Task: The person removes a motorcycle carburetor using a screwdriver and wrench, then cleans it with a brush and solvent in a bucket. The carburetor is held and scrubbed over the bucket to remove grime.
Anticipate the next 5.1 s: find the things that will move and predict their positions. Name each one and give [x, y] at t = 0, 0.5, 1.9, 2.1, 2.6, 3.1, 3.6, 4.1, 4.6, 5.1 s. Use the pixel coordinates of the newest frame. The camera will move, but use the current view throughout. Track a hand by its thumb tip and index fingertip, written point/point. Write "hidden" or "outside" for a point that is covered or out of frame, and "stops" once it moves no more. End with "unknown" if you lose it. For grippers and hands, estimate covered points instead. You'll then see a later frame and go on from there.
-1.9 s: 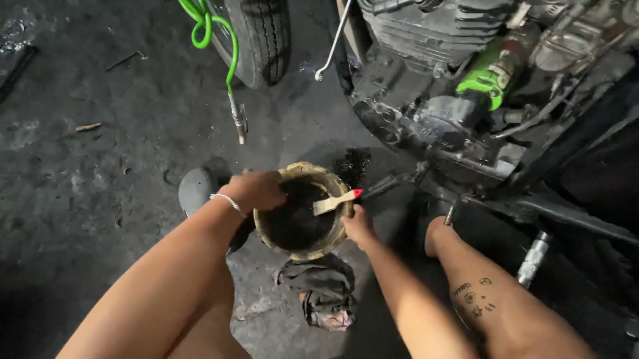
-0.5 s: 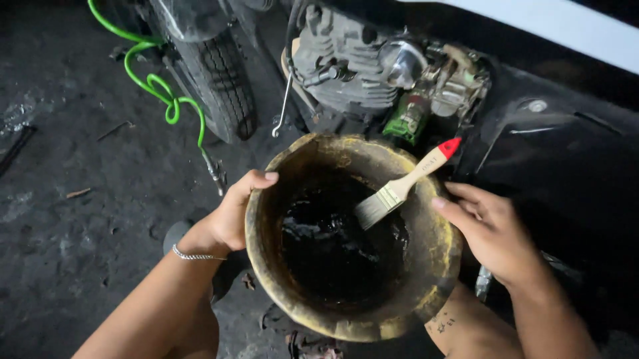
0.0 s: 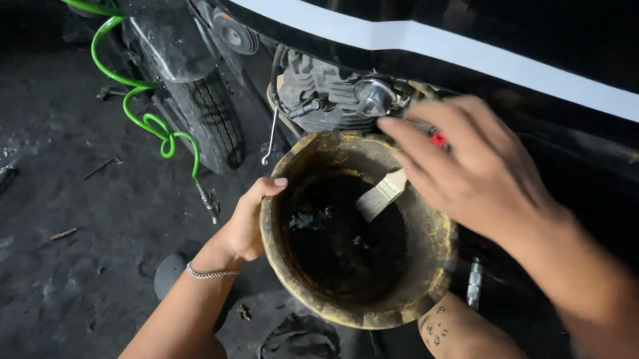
left hand: [283, 182]/[320, 185] [284, 182]/[321, 180] [290, 169]/[322, 181] [289, 172]/[320, 180] [278, 174]/[318, 178] [277, 176]/[316, 176] [278, 176]/[315, 171] [279, 175]/[314, 177] [277, 176]/[313, 177] [277, 176]/[311, 172]
right hand: [398, 138]/[392, 119] [384, 91]/[389, 124] [346, 91]/[352, 99] [352, 96]/[358, 82] [511, 192]/[505, 194] [513, 189]/[506, 194] [516, 187]/[504, 191] [513, 189]/[501, 192] [510, 188]/[501, 192] [508, 188]/[498, 190]

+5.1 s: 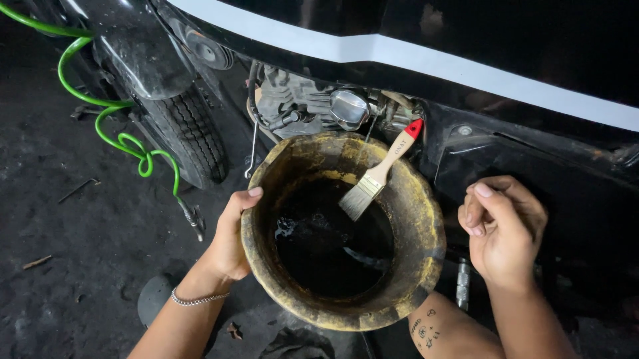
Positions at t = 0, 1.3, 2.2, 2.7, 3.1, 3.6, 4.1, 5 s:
grimy yellow bucket: [343, 231] [332, 237] [271, 291] [270, 309] [258, 305] [266, 296] [224, 327] [224, 327]
black-handled screwdriver: hidden hidden hidden hidden hidden hidden [366, 332] [389, 229]
left hand: [255, 191]/[291, 184] [254, 190]/[297, 186] [193, 264]/[231, 257] [216, 296]/[227, 292] [219, 267]/[217, 256] [242, 300]/[237, 281] [344, 220]/[360, 215] [383, 138]/[386, 114]
right hand: [481, 190]/[472, 193] [360, 105]/[369, 135] [397, 316]/[390, 283] [329, 305]/[336, 310] [302, 315]/[303, 323] [327, 328]/[324, 318] [368, 352]/[376, 350] [390, 258]/[376, 241]

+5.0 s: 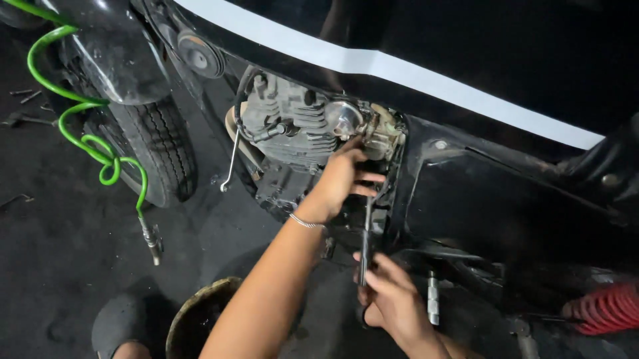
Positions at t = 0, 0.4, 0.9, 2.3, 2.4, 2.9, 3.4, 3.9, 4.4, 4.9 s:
black-handled screwdriver: [366, 244] [367, 194] [363, 162] [361, 158] [361, 157] [360, 159] [357, 155] [355, 169] [360, 155] [361, 159]
left hand: [362, 157]/[362, 137] [343, 142]/[358, 137] [344, 139]/[360, 132] [322, 139]/[360, 137] [321, 138]/[361, 137] [319, 142]/[358, 143] [321, 141]/[359, 140] [322, 137]/[357, 140] stops
right hand: [369, 273]/[354, 257] [369, 207]/[358, 221] [360, 178]/[364, 181] [359, 159]/[362, 174] [359, 159]/[347, 187] [372, 152]/[353, 171] [352, 152]/[338, 166] [361, 159]/[343, 165] [355, 158]/[355, 176] [361, 166]/[351, 188]

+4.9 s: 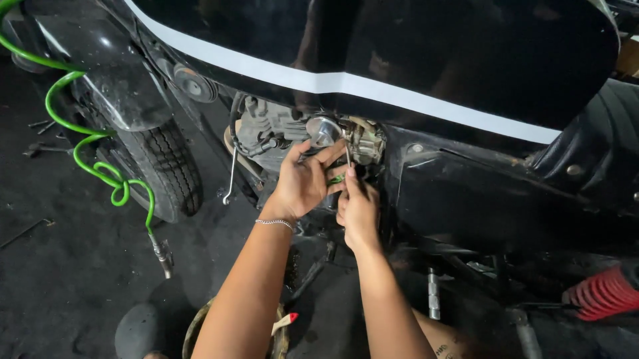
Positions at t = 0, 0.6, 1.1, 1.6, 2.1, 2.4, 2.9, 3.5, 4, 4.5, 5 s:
right hand: [350, 169]/[342, 190] [356, 162]/[344, 184] [357, 163]/[345, 184] [349, 163]/[339, 186] [355, 160]/[343, 183] [357, 161]/[345, 182] [357, 162]/[345, 184] [356, 159]/[343, 183] [343, 162]/[345, 180] [353, 166]/[332, 168] [351, 160]/[351, 162]

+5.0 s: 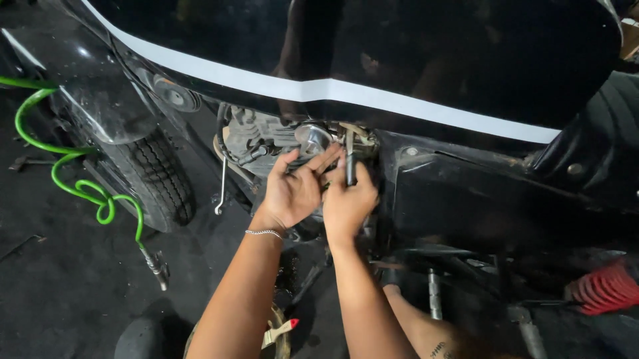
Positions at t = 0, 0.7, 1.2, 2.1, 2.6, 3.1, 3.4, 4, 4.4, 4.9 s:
black-handled screwdriver: [350, 162] [337, 164] [339, 167] [339, 166] [339, 162] [339, 169] [341, 160] [341, 162] [342, 161] [337, 165]
right hand: [343, 163]/[343, 165] [334, 173]/[326, 181] [343, 172]/[327, 179] [329, 170]/[334, 167] [333, 171]/[341, 163] [346, 169]/[324, 172] [344, 165]/[337, 178] [340, 172]/[344, 164] [337, 164]/[330, 174] [332, 174]/[328, 173]

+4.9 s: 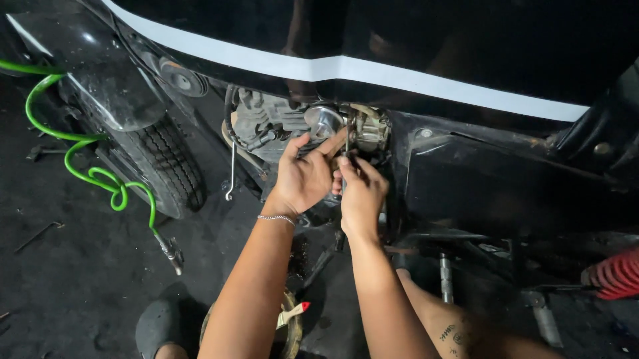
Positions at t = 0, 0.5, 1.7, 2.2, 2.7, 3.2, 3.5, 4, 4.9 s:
black-handled screwdriver: [347, 150] [350, 155] [344, 170] [348, 152] [339, 209] [350, 358] hidden hidden hidden
left hand: [303, 137]/[350, 134] [304, 138]/[349, 133] [118, 133]/[168, 123] [117, 131]/[165, 115] [189, 141]/[224, 144] [219, 169]/[248, 184] [318, 168]/[329, 156] [323, 144]/[329, 143] [338, 155]/[346, 162]
right hand: [343, 160]/[339, 158] [360, 147]/[336, 158] [330, 150]/[336, 155] [354, 149]/[332, 153] [326, 219]/[335, 217] [386, 296]/[386, 290] [326, 301]/[330, 293] [336, 171]/[377, 146] [349, 135]/[399, 121]

